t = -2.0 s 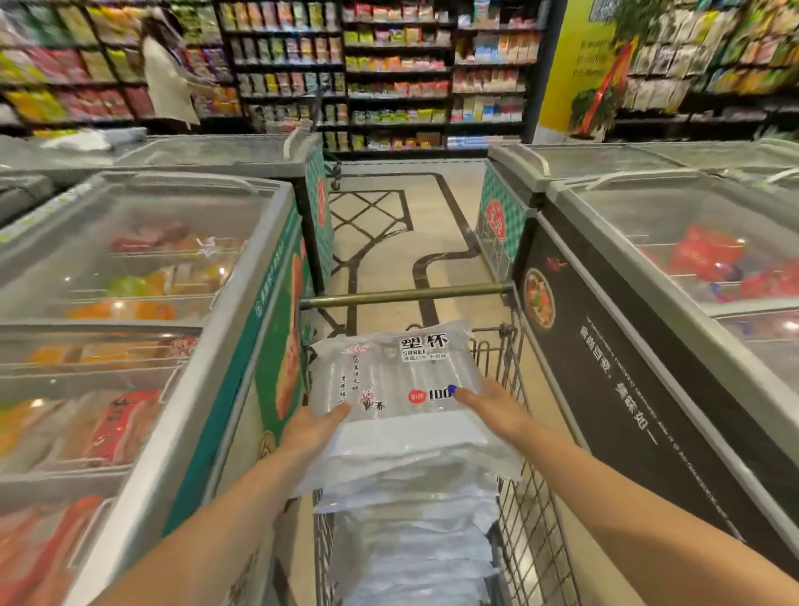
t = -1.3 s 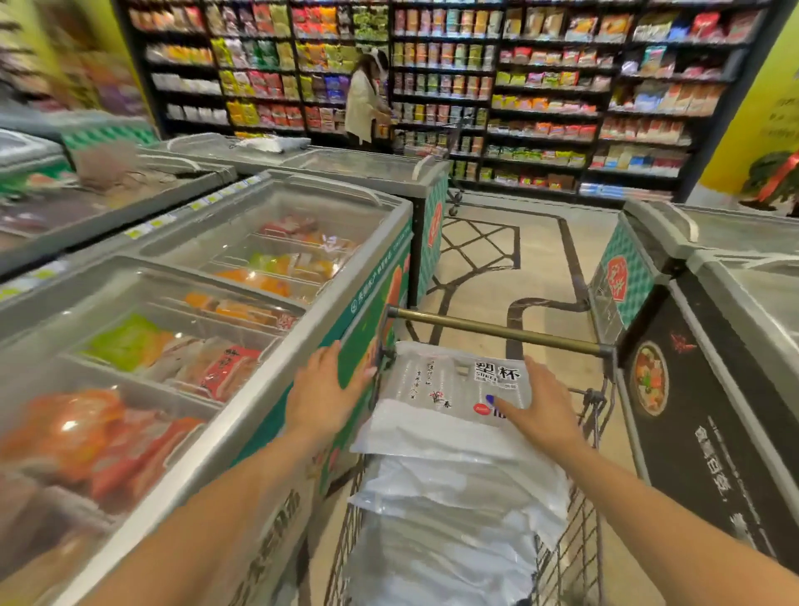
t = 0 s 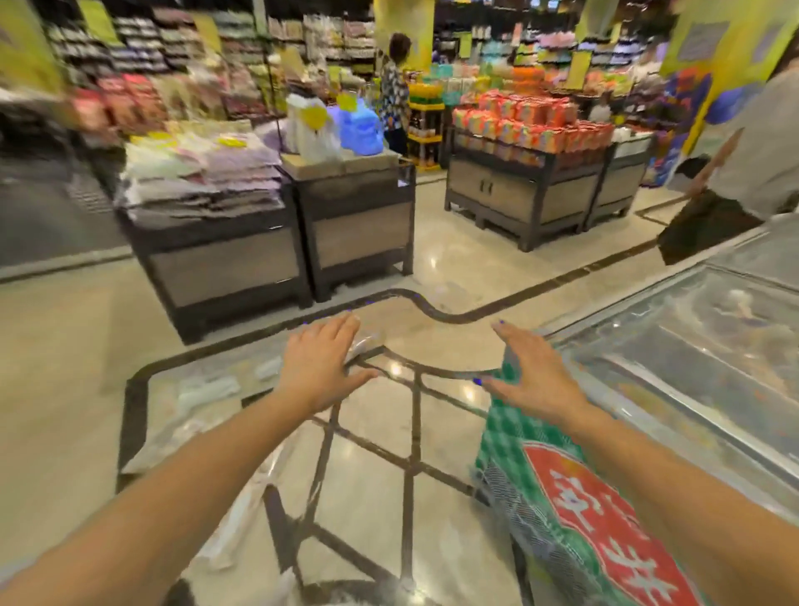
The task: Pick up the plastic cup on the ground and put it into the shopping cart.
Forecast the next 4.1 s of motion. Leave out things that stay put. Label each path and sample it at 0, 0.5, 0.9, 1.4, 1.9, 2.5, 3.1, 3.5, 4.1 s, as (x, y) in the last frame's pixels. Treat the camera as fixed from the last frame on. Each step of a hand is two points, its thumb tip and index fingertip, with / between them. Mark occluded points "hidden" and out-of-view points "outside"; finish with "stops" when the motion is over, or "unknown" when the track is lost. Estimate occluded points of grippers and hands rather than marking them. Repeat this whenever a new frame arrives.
pack of clear plastic cups: hidden (316, 379) (316, 379) (316, 379) (316, 379) (314, 379) (305, 311) (309, 227) (367, 176)
left hand: (381, 369)/(358, 318) (328, 312)/(306, 283) (318, 268)/(300, 248) (293, 255)/(280, 242) (302, 296)/(289, 290) (305, 389)/(288, 388) (295, 321)/(272, 318) (295, 241)/(272, 231) (346, 188)/(333, 176)
right hand: (476, 378)/(493, 323) (386, 308)/(392, 275) (364, 264)/(367, 243) (332, 256)/(337, 241) (325, 295)/(329, 283) (330, 382)/(336, 376) (325, 324)/(334, 312) (332, 246)/(346, 230) (382, 206)/(412, 191)

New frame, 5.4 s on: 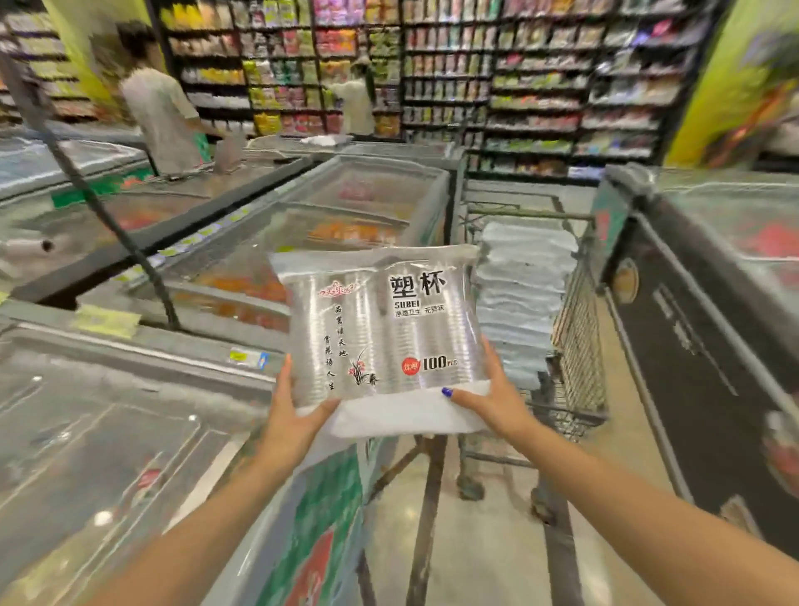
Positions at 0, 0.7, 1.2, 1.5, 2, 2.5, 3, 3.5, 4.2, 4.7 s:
pack of clear plastic cups: (385, 340) (543, 298) (541, 332) (528, 380) (513, 409) (510, 411) (525, 361) (551, 329) hidden hidden
left hand: (340, 397)/(294, 352) (504, 333)/(479, 298) (512, 355)/(493, 333) (499, 390)/(487, 376) (484, 413)/(469, 400) (481, 415)/(464, 405) (514, 366)/(507, 349) (614, 287)/(618, 258) outside outside
right hand: (439, 389)/(477, 330) (572, 343)/(608, 319) (567, 370)/(587, 353) (554, 409)/(569, 394) (540, 432)/(550, 433) (533, 430)/(552, 427) (544, 376)/(561, 357) (634, 308)/(668, 287) outside outside

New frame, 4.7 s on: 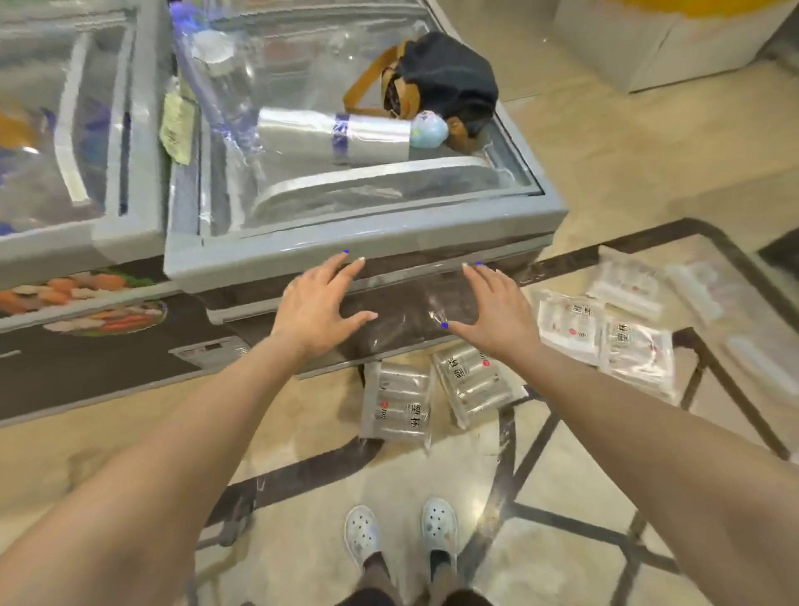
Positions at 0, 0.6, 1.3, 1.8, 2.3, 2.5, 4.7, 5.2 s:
pack of clear plastic cups: (399, 402) (399, 402) (398, 406) (400, 414) (402, 393) (400, 379) hidden hidden
left hand: (374, 309)/(358, 254) (395, 372)/(395, 342) (398, 376)/(394, 361) (384, 396)/(371, 390) (369, 402)/(362, 390) (353, 404)/(341, 378) unknown
right hand: (445, 320)/(468, 263) (433, 394)/(449, 362) (419, 436)/(422, 445) (417, 427)/(438, 415) (437, 397)/(456, 387) (446, 379)/(466, 363) unknown

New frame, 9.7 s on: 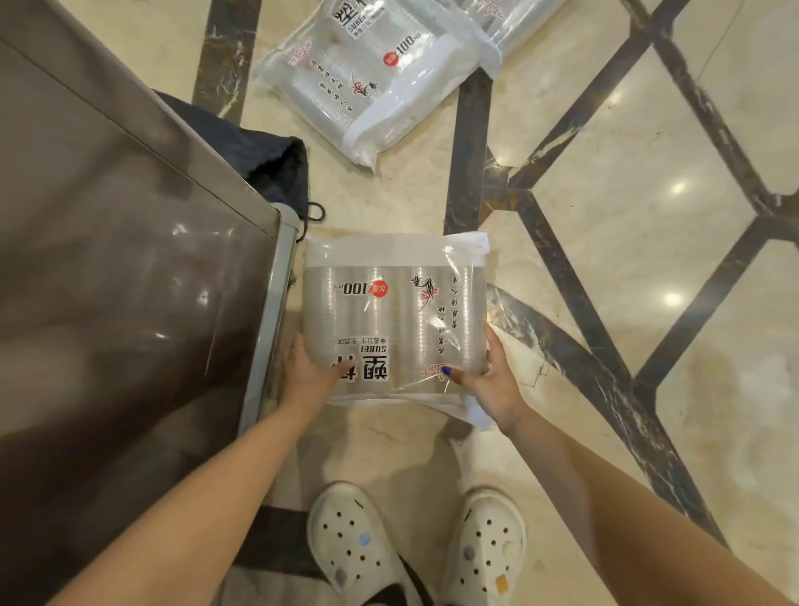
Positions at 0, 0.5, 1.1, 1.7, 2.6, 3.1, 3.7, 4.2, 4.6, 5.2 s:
pack of clear plastic cups: (395, 325) (528, 269) hidden hidden hidden hidden hidden hidden hidden hidden
left hand: (355, 361)/(304, 333) (437, 384)/(320, 303) unknown
right hand: (445, 374)/(473, 325) (667, 442)/(692, 337) unknown

